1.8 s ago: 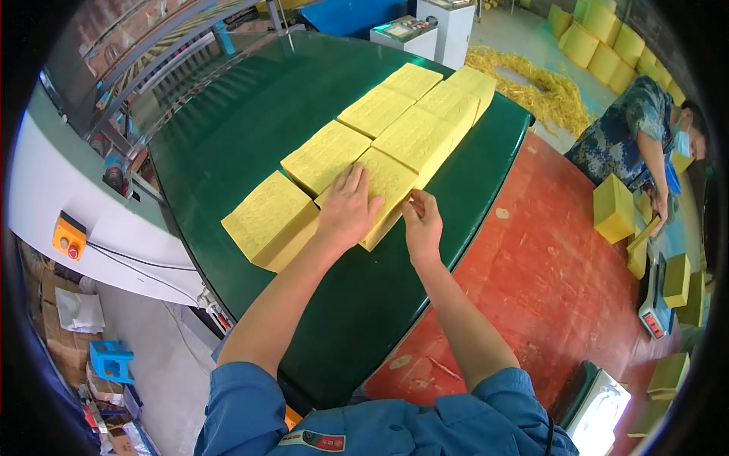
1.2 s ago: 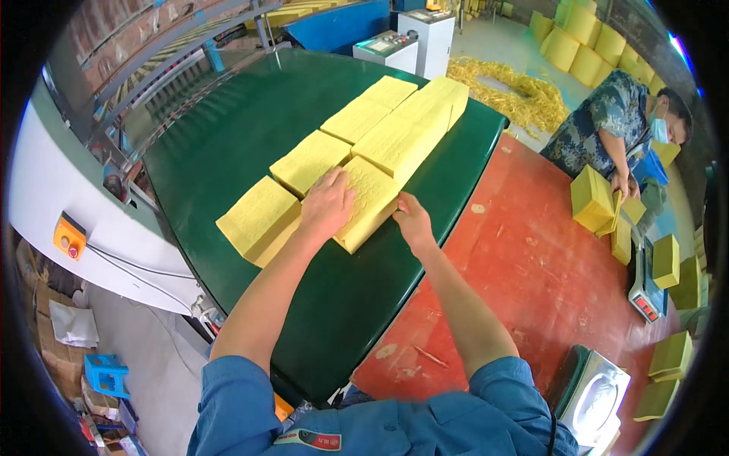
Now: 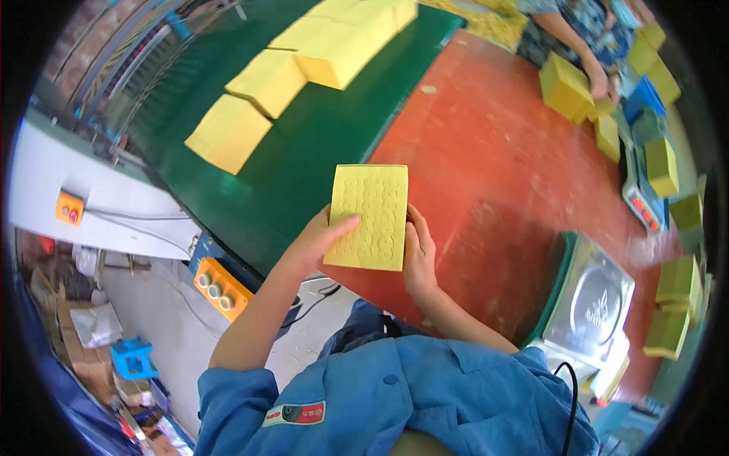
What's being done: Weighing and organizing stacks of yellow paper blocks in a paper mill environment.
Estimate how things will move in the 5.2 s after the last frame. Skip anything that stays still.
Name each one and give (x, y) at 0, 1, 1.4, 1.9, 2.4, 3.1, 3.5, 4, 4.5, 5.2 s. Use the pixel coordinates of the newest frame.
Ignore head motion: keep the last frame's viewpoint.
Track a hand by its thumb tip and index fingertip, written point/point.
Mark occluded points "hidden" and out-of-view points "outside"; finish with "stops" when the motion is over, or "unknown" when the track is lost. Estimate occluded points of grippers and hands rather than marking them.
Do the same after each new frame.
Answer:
stack of yellow embossed paper: (367, 217) (444, 309) (608, 308) (616, 296) stops
left hand: (360, 218)/(359, 204) (415, 304)/(429, 278) (548, 309)/(563, 299) (598, 291)/(599, 274) (613, 278)/(625, 252) (442, 398)/(449, 395) (252, 325)/(224, 302) (247, 319)/(237, 301) (244, 316)/(234, 297) (239, 312)/(232, 293)
right hand: (411, 227)/(409, 208) (468, 345)/(466, 322) (626, 350)/(641, 328) (619, 312)/(632, 291) (613, 311)/(628, 288) (502, 388)/(504, 372) (257, 333)/(238, 312) (244, 320)/(230, 299) (241, 319)/(227, 298) (237, 316)/(228, 298)

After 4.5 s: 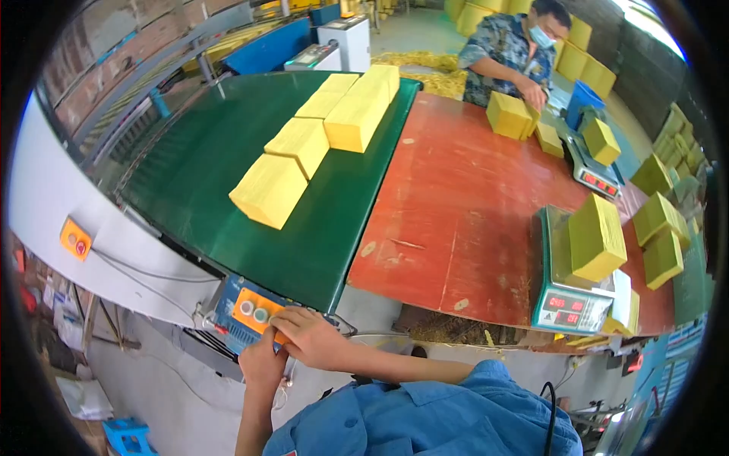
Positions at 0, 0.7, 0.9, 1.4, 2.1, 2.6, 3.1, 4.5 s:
stack of yellow embossed paper: (351, 123) (351, 123) (351, 123) (351, 123) (351, 123) (351, 123) (351, 123) (444, 170)
left hand: (285, 347)/(274, 328) (278, 345)/(270, 326) (279, 345)/(270, 326) (279, 344)/(270, 326) (280, 345)/(270, 328) (278, 348)/(267, 329) (311, 315)/(306, 307) (457, 170)/(450, 157)
right hand: (289, 343)/(275, 320) (283, 342)/(274, 323) (282, 341)/(273, 322) (281, 341)/(273, 321) (282, 341)/(273, 322) (282, 344)/(272, 324) (320, 320)/(313, 297) (455, 154)/(456, 148)

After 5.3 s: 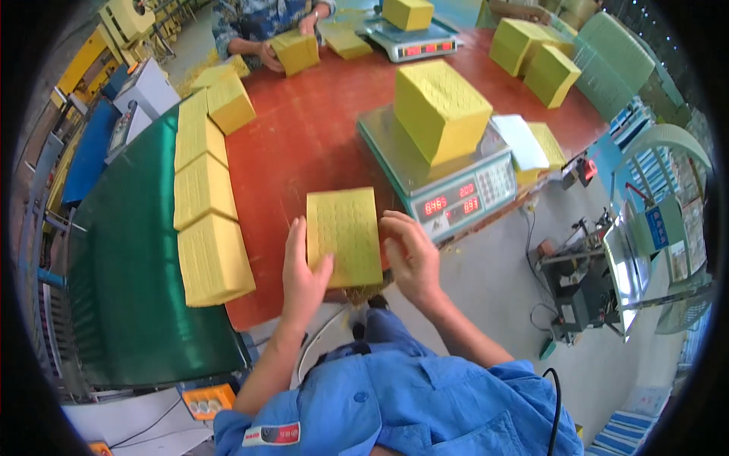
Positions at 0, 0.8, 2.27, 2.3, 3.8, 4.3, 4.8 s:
stack of yellow embossed paper: (343, 237) (371, 270) (447, 71) (446, 71) (455, 63) stops
left hand: (331, 255)/(310, 222) (345, 291)/(354, 278) (430, 54)/(415, 72) (430, 54)/(415, 73) (410, 135)/(400, 123) (446, 230)/(454, 213) (461, 256)/(471, 242)
right hand: (393, 242)/(389, 223) (409, 272)/(397, 266) (470, 73)/(455, 85) (469, 73)/(454, 85) (511, 107)/(487, 99) (548, 190)/(524, 175) (557, 226)/(537, 208)

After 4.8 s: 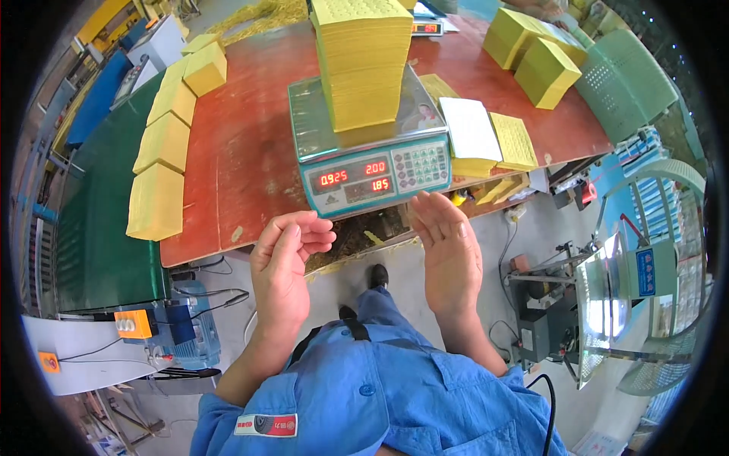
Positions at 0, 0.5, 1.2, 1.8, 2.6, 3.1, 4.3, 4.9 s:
thin bunch of yellow paper sheets: hidden hidden (351, 13) (374, 103) (518, 142) (512, 130) (504, 147) (514, 126)
left hand: (292, 227)/(314, 215) (341, 63)/(347, 46) (348, 35)/(349, 26) (375, 151)/(364, 117) (519, 190)/(519, 158) (519, 175)/(504, 145) (510, 175)/(491, 149) (517, 167)/(524, 143)
right hand: (459, 224)/(436, 197) (454, 108)/(432, 83) (436, 81)/(417, 67) (422, 118)/(407, 99) (529, 155)/(535, 139) (527, 143)/(532, 126) (526, 159)/(526, 146) (525, 148)/(523, 131)

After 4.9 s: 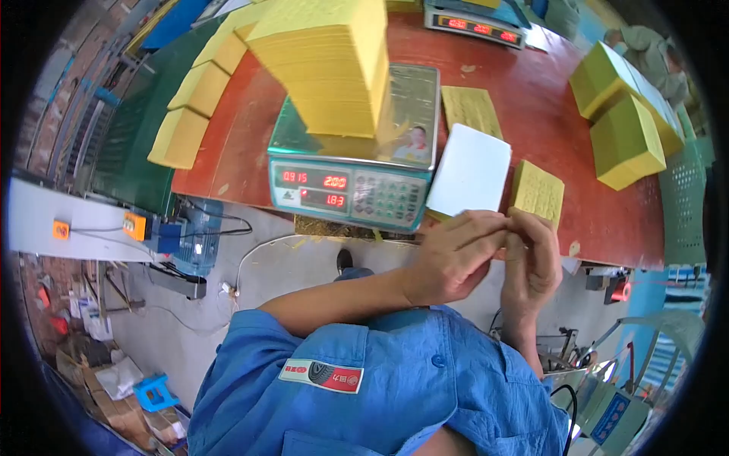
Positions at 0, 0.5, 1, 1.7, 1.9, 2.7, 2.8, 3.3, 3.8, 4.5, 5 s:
thin bunch of yellow paper sheets: hidden (279, 4) outside (270, 50) (283, 62) (551, 217) (545, 213) (532, 210) stops
left hand: (488, 255)/(508, 233) (259, 132)/(251, 104) (297, 43)/(301, 27) (220, 69)/(248, 61) (243, 70)/(267, 64) (523, 252)/(534, 210) (520, 253)/(529, 212) (511, 249)/(519, 215) (507, 240)/(518, 217) (463, 192)/(488, 156) unknown
right hand: (510, 238)/(515, 216) (334, 137)/(322, 104) (375, 40)/(375, 25) (331, 108)/(328, 99) (340, 138)/(337, 130) (561, 246)/(567, 238) (559, 241)/(565, 232) (549, 236)/(554, 227) (550, 233)/(555, 224) (549, 209)/(567, 180) (371, 52)/(367, 17)

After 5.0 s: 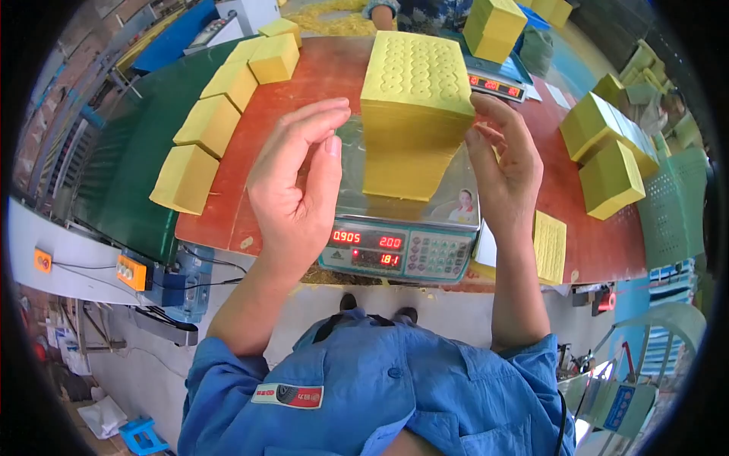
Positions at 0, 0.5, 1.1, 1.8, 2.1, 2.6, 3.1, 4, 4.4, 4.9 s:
stack of yellow embossed paper: (403, 173) (403, 173) (407, 180) (367, 227) (374, 232) (454, 247) (526, 232) (591, 216) (591, 204) (611, 171)
stack of yellow embossed paper: (416, 91) (416, 91) (433, 101) (385, 143) (386, 144) (406, 178) (586, 172) (600, 176) (602, 166) (624, 161)
right hand: (474, 134)/(478, 102) (470, 127)/(475, 102) (463, 114)/(451, 107) (450, 181)/(445, 167) (418, 245)/(408, 238) (452, 255)/(434, 239) (589, 225)/(576, 215) (569, 225)/(571, 226) (573, 213)/(575, 214) (601, 212)/(602, 204)

